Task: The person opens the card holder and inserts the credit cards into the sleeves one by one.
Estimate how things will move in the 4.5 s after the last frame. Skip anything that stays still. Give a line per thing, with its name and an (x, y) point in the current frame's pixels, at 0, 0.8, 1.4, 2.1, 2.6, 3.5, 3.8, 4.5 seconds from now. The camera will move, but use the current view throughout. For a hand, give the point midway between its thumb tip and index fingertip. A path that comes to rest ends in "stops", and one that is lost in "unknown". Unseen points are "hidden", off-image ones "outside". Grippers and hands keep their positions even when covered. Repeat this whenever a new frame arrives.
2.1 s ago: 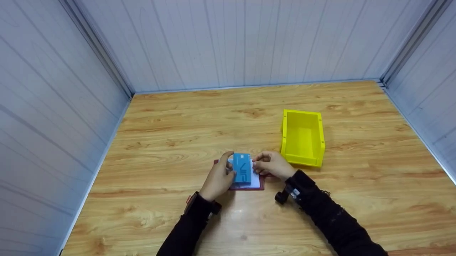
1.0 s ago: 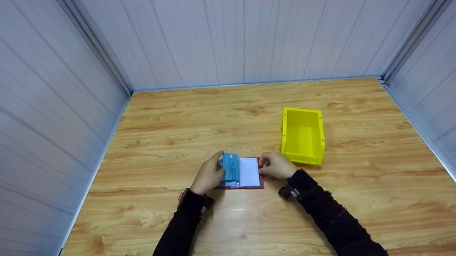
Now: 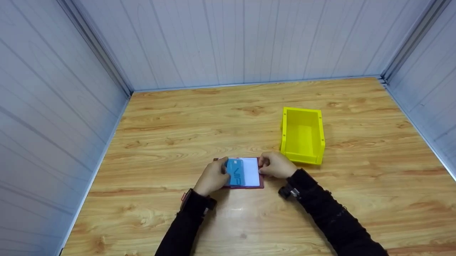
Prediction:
blue VIP card: (235, 172) (245, 171) (248, 172) stops
dark red card holder with pink strap: (239, 174) (240, 173) (239, 173) (239, 173) (238, 173) (240, 173) (244, 173) (250, 171)
left hand: (225, 165) (234, 163) (235, 171) (234, 167) (218, 167) (222, 159) (232, 160) (248, 168)

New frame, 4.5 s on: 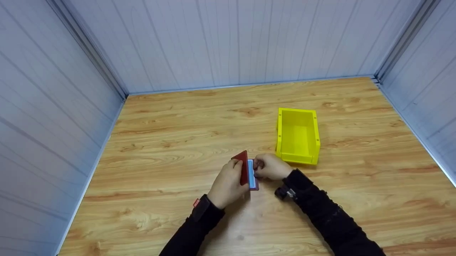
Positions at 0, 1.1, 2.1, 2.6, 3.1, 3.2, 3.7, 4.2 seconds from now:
left hand: (244, 169) (248, 179) (244, 175) stops
right hand: (253, 171) (263, 172) (268, 172) (257, 167) (246, 170) (245, 170) (243, 170) (246, 168)

